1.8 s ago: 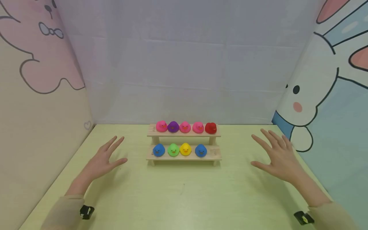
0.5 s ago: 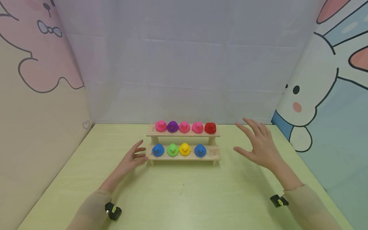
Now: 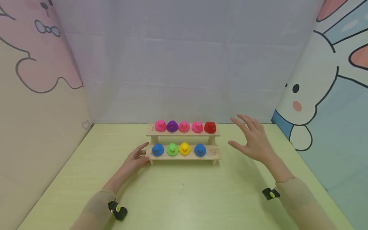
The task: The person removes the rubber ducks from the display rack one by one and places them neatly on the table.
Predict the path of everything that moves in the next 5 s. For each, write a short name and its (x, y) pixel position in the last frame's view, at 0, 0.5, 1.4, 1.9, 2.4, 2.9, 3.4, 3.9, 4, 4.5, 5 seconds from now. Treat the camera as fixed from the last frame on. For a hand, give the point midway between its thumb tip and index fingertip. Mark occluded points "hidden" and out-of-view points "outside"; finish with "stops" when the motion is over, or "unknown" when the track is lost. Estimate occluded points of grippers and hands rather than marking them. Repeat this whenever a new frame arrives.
red rubber duck: (210, 128) (210, 128) (210, 128) (210, 127) (210, 127) (215, 120) (223, 118) (227, 127) (227, 128) (228, 134) (227, 139)
right hand: (230, 131) (221, 125) (210, 126) (210, 126) (209, 126) (215, 120) (223, 118) (227, 126) (227, 128) (227, 133) (226, 139)

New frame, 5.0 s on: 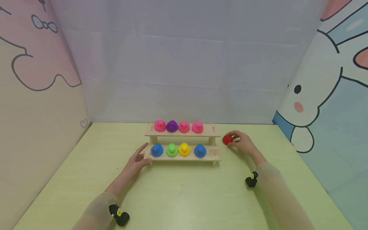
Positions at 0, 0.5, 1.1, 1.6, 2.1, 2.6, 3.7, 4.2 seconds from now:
right hand: (226, 139) (227, 139) (229, 134) (226, 119) (210, 119) (200, 123) (197, 126) (197, 126)

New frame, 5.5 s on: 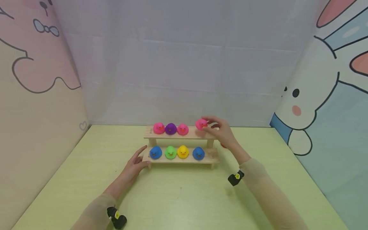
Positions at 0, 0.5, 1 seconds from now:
pink rubber duck: (202, 125) (209, 121) (222, 118)
right hand: (202, 123) (210, 120) (223, 117)

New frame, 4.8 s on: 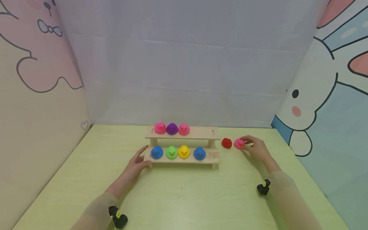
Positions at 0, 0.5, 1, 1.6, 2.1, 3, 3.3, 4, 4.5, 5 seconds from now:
right hand: (240, 142) (241, 139) (239, 134) (231, 128) (219, 125) (191, 125) (186, 126) (182, 127) stops

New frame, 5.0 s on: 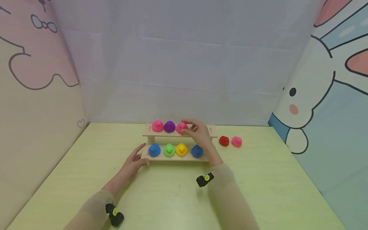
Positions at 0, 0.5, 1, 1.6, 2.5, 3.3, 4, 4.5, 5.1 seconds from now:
pink rubber duck: (182, 128) (182, 127) (190, 120) (202, 118) (234, 119) (253, 125) (253, 132) (253, 139) (251, 142)
right hand: (180, 125) (181, 124) (189, 118) (203, 117) (235, 117) (253, 123) (253, 130) (253, 136) (252, 141)

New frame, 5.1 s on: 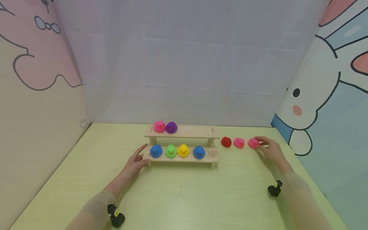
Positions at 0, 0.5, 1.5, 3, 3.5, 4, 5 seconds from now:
right hand: (254, 142) (254, 142) (254, 142) (237, 129) (222, 125) (201, 124) (172, 124)

